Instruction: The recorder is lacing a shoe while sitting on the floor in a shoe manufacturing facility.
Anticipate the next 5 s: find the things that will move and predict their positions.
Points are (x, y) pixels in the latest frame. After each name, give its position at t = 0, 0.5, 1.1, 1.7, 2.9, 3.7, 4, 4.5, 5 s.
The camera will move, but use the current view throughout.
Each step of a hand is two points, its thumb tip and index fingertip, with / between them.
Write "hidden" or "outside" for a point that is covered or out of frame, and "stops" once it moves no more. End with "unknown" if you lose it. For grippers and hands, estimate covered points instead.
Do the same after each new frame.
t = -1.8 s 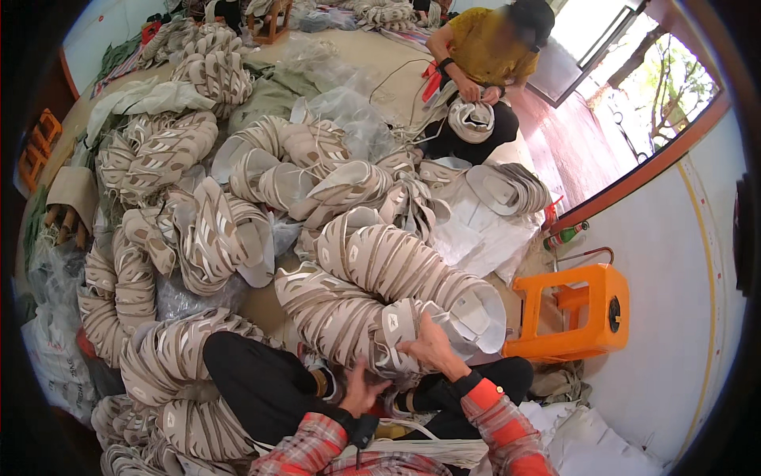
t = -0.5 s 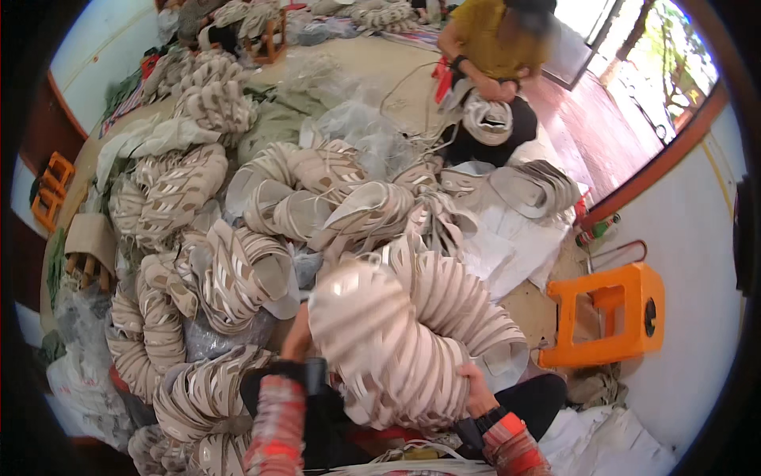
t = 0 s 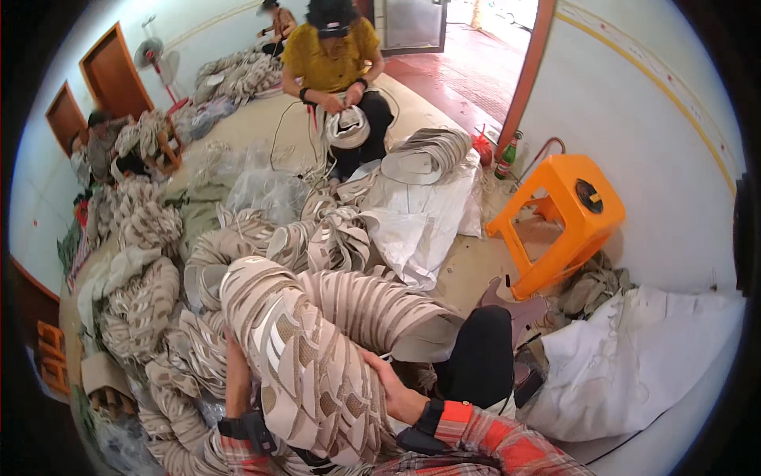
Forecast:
stack of nested beige shoe uppers: (307, 363) (352, 304) (297, 322) (285, 315) (297, 325) stops
beige and white shoe upper: hidden (400, 343) (366, 345) (359, 372) (369, 385) (364, 395) (369, 400) (369, 391) (375, 393)
left hand: (232, 331)/(249, 321) (382, 316)/(341, 317) (311, 342)/(321, 342) (326, 319)/(330, 315) (401, 391)/(343, 390) (341, 384)/(335, 370) (339, 385)/(331, 371) (358, 399)/(327, 378) (381, 367)/(361, 357)
right hand: (360, 351)/(339, 353) (418, 285)/(419, 277) (366, 283)/(359, 268) (361, 327)/(334, 321) (358, 328)/(357, 320) (375, 421)/(360, 395) (349, 377)/(348, 361) (365, 365)/(354, 345) (395, 372)/(382, 354)

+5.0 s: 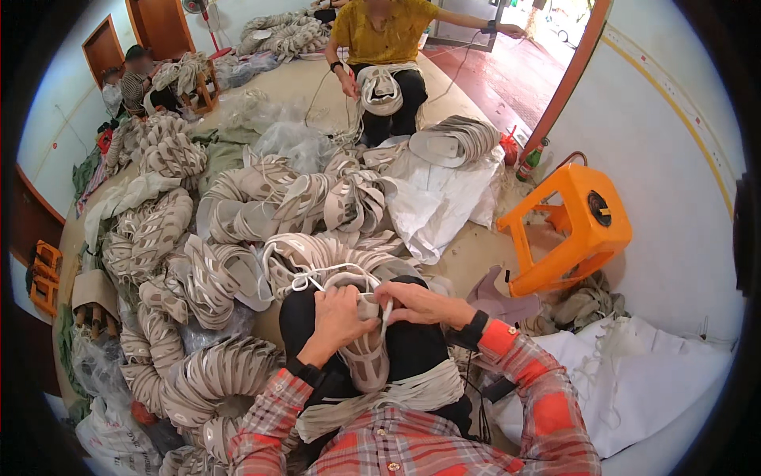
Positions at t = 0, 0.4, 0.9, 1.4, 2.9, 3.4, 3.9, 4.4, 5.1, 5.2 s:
beige and white shoe upper: (361, 333) (363, 330) (356, 333) (352, 325) (362, 321) stops
flat cream shoelace: hidden hidden hidden hidden (352, 382) (356, 380) (317, 394) (366, 353) stops
left hand: (371, 316)/(355, 301) (367, 314)/(357, 289) (339, 333)/(324, 310) (349, 353)/(332, 327) unknown
right hand: (385, 319)/(376, 298) (377, 313)/(375, 295) (346, 312)/(347, 289) (365, 348)/(365, 338) (504, 332)/(505, 332) (527, 316)/(526, 306) (442, 333)/(439, 333) (383, 352)/(382, 346) stops

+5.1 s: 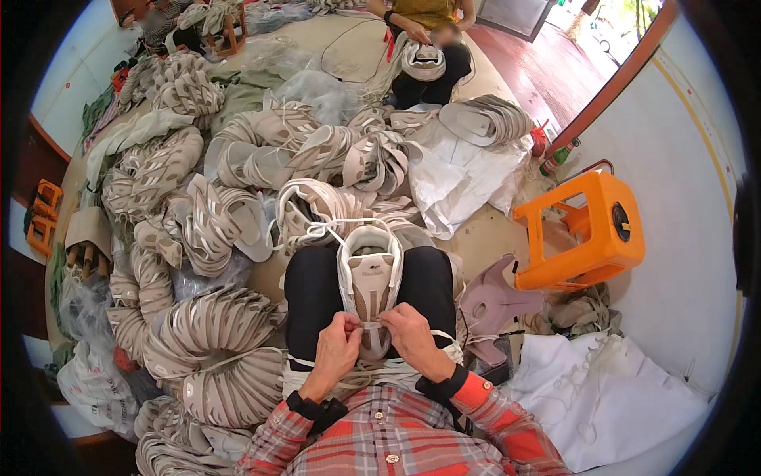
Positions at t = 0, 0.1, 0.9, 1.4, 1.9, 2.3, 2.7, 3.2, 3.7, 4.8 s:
flat cream shoelace: (371, 325) (371, 324) (369, 318) (365, 324) (375, 324) (423, 287) (403, 313) (391, 305) (394, 313) (405, 346)
left hand: (359, 328)/(353, 322) (361, 328)/(355, 320) (260, 307)/(259, 302) (105, 298)/(97, 289) (135, 318)/(140, 309) (421, 283)/(431, 296) (304, 302)/(304, 305) (384, 316)/(388, 312) (390, 330)/(403, 317) (367, 336)/(370, 325)
right hand: (390, 322)/(386, 316) (385, 322)/(384, 315) (431, 353)/(425, 333) (563, 341)/(559, 321) (521, 326)/(502, 309) (428, 325)/(431, 325) (561, 293)/(554, 255) (403, 310)/(398, 302) (402, 315)/(398, 307) (727, 154)/(690, 119)

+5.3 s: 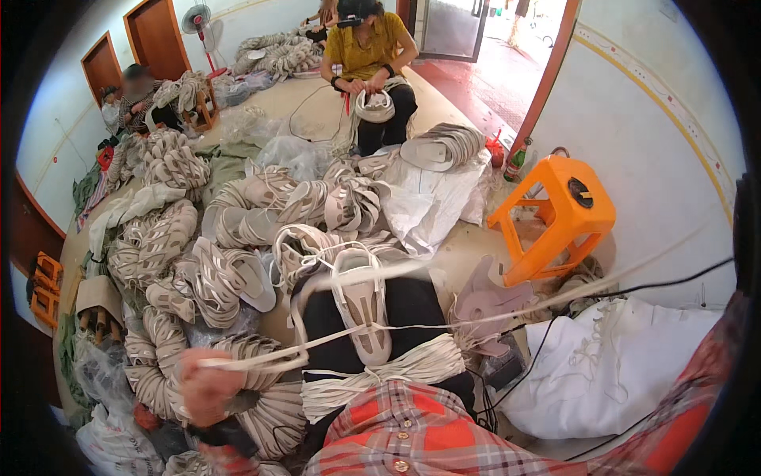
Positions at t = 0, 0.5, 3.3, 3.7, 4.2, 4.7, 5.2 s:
flat cream shoelace: (369, 327) (370, 329) (334, 277) (351, 331) (326, 338) (348, 355) (365, 334)
left hand: (232, 371)/(235, 376) (347, 328)/(350, 325) (124, 318)/(124, 312) (349, 340)/(344, 341) (239, 388)/(243, 394) (189, 415)/(185, 416) (275, 345)/(277, 337)
right hand: (630, 182)/(617, 172) (390, 320)/(392, 319) (341, 291)/(348, 305) (318, 263)/(322, 280) (357, 319)/(365, 319) (426, 314)/(429, 314) (400, 354)/(397, 354)

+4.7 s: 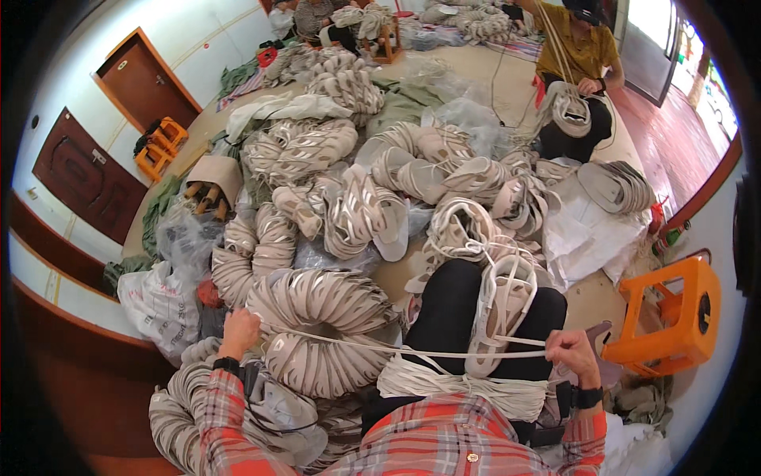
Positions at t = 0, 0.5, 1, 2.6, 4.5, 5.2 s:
flat cream shoelace: (458, 353) (486, 344) (483, 342) (513, 333) (496, 339) (495, 332)
left hand: (259, 322)/(254, 320) (395, 309)/(401, 302) (472, 337)/(464, 341) (466, 352)/(463, 361) (493, 331)/(497, 325) (483, 297)/(482, 290)
right hand: (547, 355)/(549, 357) (505, 381)/(501, 378) (489, 340)/(482, 334) (688, 273)/(685, 272) (506, 342)/(509, 339) (507, 359)/(511, 356)

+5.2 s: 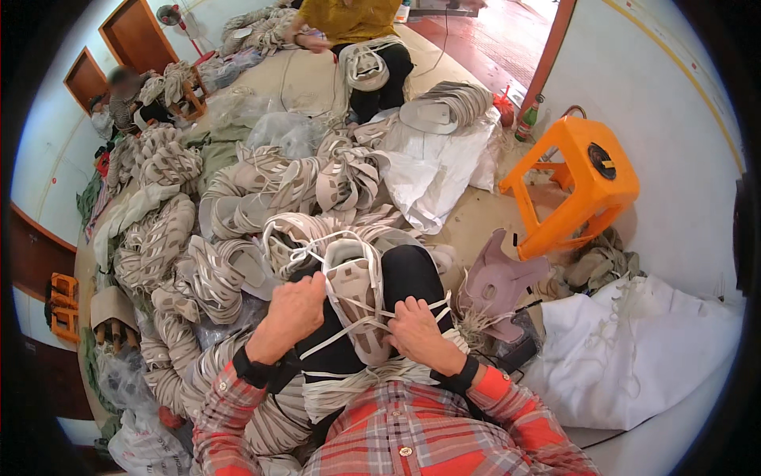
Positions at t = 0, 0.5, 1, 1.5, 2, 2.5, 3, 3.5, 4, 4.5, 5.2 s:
flat cream shoelace: (363, 319) (349, 315) (299, 341) (350, 326) (354, 322) (370, 322) (371, 324) (363, 323) (362, 322) (385, 318) (348, 316)
left hand: (327, 298)/(323, 293) (130, 325)/(132, 327) (48, 346)/(49, 333) (322, 344)/(315, 331) (333, 313)/(333, 317) (365, 333)/(364, 326) (373, 333)/(371, 322) (388, 350)/(387, 336) (345, 323)/(342, 323) (372, 309)/(362, 312) (252, 318)/(250, 319)
right hand: (396, 333)/(398, 329) (413, 346)/(420, 335) (332, 344)/(334, 340) (384, 322)/(380, 315) (377, 322)/(377, 318) (385, 322)/(387, 317) (386, 317)/(393, 304) (381, 319)/(389, 306) (388, 320)/(387, 313) (402, 324)/(410, 324) (384, 301)/(383, 304)

